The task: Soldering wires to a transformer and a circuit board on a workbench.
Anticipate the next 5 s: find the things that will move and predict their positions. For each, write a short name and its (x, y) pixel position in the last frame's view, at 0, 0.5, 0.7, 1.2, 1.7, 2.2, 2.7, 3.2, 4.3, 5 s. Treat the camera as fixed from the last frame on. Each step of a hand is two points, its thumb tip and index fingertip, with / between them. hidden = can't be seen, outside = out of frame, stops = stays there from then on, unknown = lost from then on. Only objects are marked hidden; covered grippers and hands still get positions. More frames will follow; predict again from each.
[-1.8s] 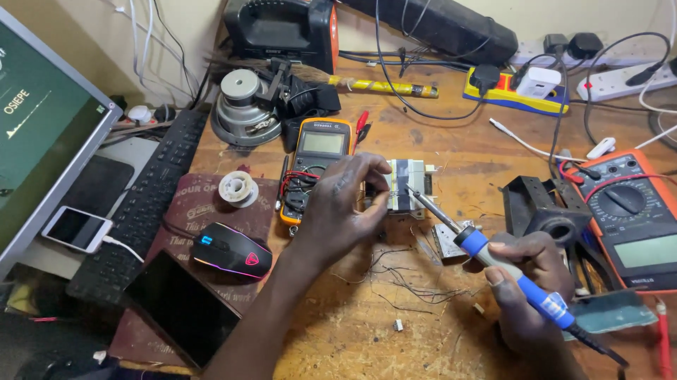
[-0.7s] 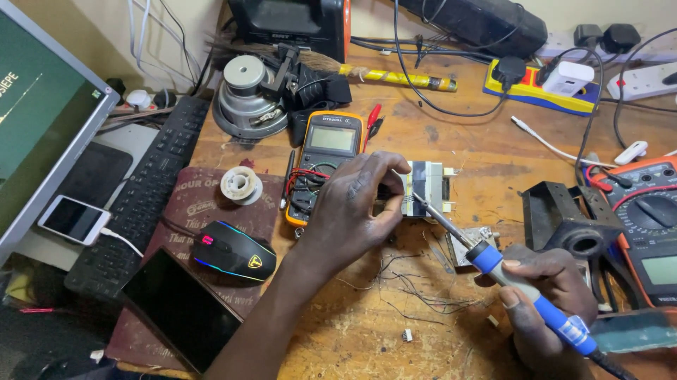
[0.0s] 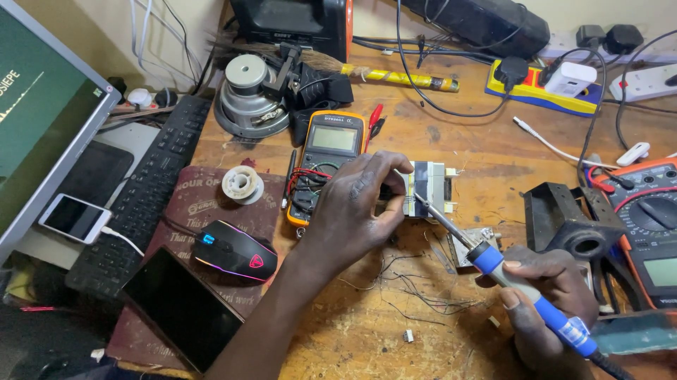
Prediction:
blue and grey soldering iron: (512, 281) (513, 281) (511, 281) (513, 281) (510, 280) (512, 282) (513, 281) (511, 281) (514, 272) (519, 266)
left hand: (396, 198)/(408, 175) (396, 196)/(406, 175) (395, 196)/(408, 175) (397, 197)/(407, 173) (393, 196)/(405, 172) (395, 198)/(407, 174) (395, 196)/(408, 175) (392, 197)/(407, 173) (391, 197)/(405, 166) (398, 217)/(410, 143)
right hand: (508, 294)/(513, 271) (510, 297)/(514, 273) (506, 296)/(511, 271) (510, 297)/(513, 273) (505, 296)/(511, 274) (507, 298)/(508, 274) (507, 297)/(512, 270) (509, 296)/(512, 272) (519, 291)/(525, 268) (529, 288)/(537, 259)

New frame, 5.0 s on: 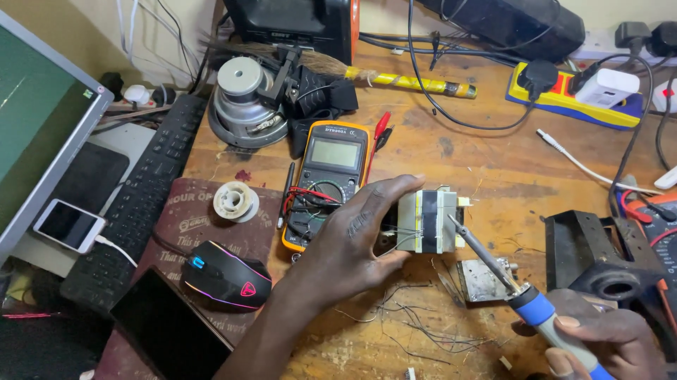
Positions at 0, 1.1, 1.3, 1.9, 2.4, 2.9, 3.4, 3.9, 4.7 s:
blue and grey soldering iron: (542, 319) (541, 324) (542, 326) (537, 322) (527, 320) stops
left hand: (405, 259)/(421, 182) (400, 261)/(420, 205) (403, 262)/(408, 235) (405, 255)/(406, 233) (404, 256)/(403, 229) (400, 230)/(406, 221) stops
right hand: (553, 346)/(565, 315) (550, 350)/(548, 320) (555, 351)/(559, 320) (543, 344)/(541, 319) (535, 347)/(544, 317) (538, 343)/(534, 316) (541, 341)/(544, 309) (538, 348)/(541, 316) (536, 347)/(544, 317)

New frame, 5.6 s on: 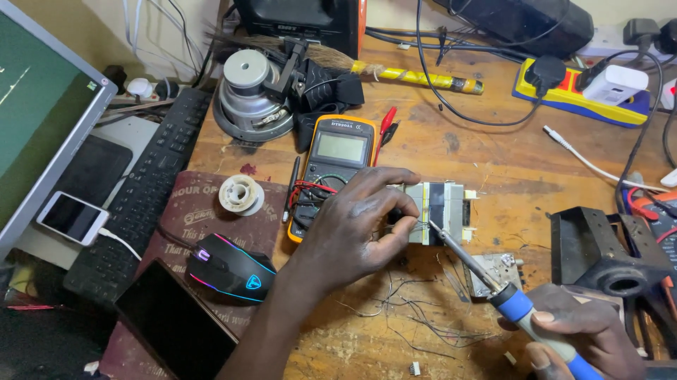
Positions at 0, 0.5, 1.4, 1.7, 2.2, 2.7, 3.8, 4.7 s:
blue and grey soldering iron: (527, 317) (528, 314) (547, 311) (546, 308) (530, 308) (530, 308) (533, 316) (611, 321)
left hand: (410, 218)/(408, 217) (408, 217)/(410, 218) (404, 217)/(404, 214) (404, 215)/(407, 214) (410, 209)/(408, 213) (410, 211)/(409, 211) (418, 211)/(414, 212) (429, 225)/(424, 224)
right hand: (533, 343)/(540, 316) (536, 335)/(540, 306) (558, 338)/(565, 304) (561, 338)/(564, 304) (547, 341)/(544, 302) (546, 340)/(543, 305) (545, 356)/(567, 328) (623, 351)/(638, 325)

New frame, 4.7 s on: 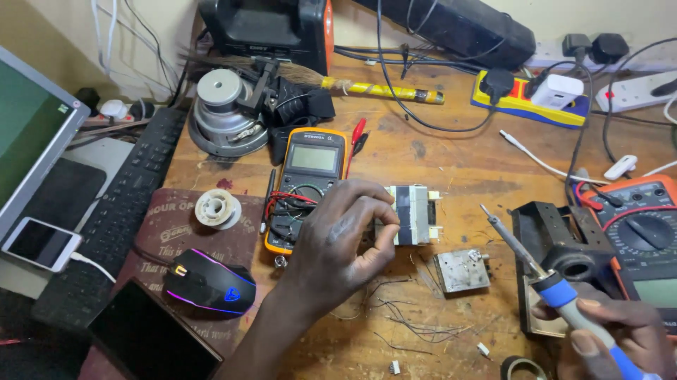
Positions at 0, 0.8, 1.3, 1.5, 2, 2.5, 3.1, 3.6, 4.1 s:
blue and grey soldering iron: (566, 304) (569, 337) (565, 335) (563, 334) (567, 334) (594, 325) (567, 336) (578, 334) (610, 330)
left hand: (391, 223)/(386, 222) (468, 305)/(466, 305) (462, 299)/(461, 300) (462, 302)/(461, 300) (463, 300)/(462, 300) (460, 296)/(458, 293) (457, 301)/(453, 296) stops
right hand: (576, 330)/(589, 306) (577, 346)/(570, 321) (569, 343)/(560, 321) (572, 353)/(561, 319) (572, 340)/(564, 319) (604, 312)/(570, 342) (573, 340)/(566, 320) (591, 338)/(585, 328) (636, 336)/(623, 317)

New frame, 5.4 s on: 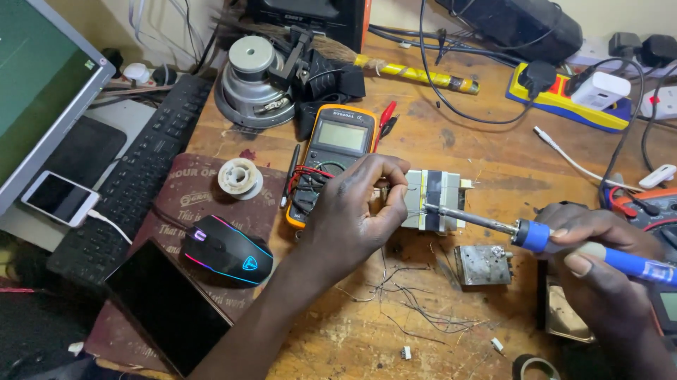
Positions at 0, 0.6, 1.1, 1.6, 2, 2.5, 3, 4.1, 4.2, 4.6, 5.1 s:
blue and grey soldering iron: (561, 245) (561, 245) (561, 246) (561, 246) (570, 247) (568, 254) (564, 256) (600, 318) (596, 324) (593, 327) (592, 332)
left hand: (396, 191)/(399, 189) (397, 191)/(398, 189) (396, 191)/(397, 190) (396, 193)/(397, 191) (403, 198)/(403, 198) (409, 204)/(409, 198) (406, 202)/(408, 199) (409, 196)/(409, 195) (410, 196)/(411, 194) (447, 221)/(446, 218) (497, 261)/(494, 260)
right hand: (572, 259)/(561, 241) (574, 263)/(563, 246) (572, 263)/(562, 247) (570, 264)/(562, 249) (590, 268)/(576, 250) (580, 268)/(570, 256) (581, 275)/(569, 258) (619, 328)/(605, 313) (608, 333)/(601, 320) (604, 336)/(595, 315) (598, 344)/(585, 315)

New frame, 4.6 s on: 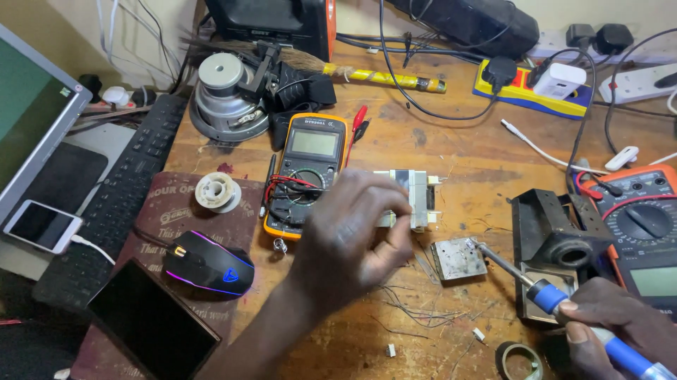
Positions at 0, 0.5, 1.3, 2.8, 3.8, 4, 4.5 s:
blue and grey soldering iron: (564, 309) (568, 315) (567, 318) (564, 318) (544, 340) stops
left hand: (407, 217)/(405, 215) (466, 252)/(463, 252) (460, 243)/(458, 248) (451, 245)/(456, 252) (460, 251)/(457, 251) stops
right hand: (575, 317)/(565, 297) (575, 326)/(559, 299) (571, 320)/(563, 297) (571, 324)/(560, 300) (540, 350)/(533, 342) (539, 355)/(536, 348) (543, 354)/(535, 342)

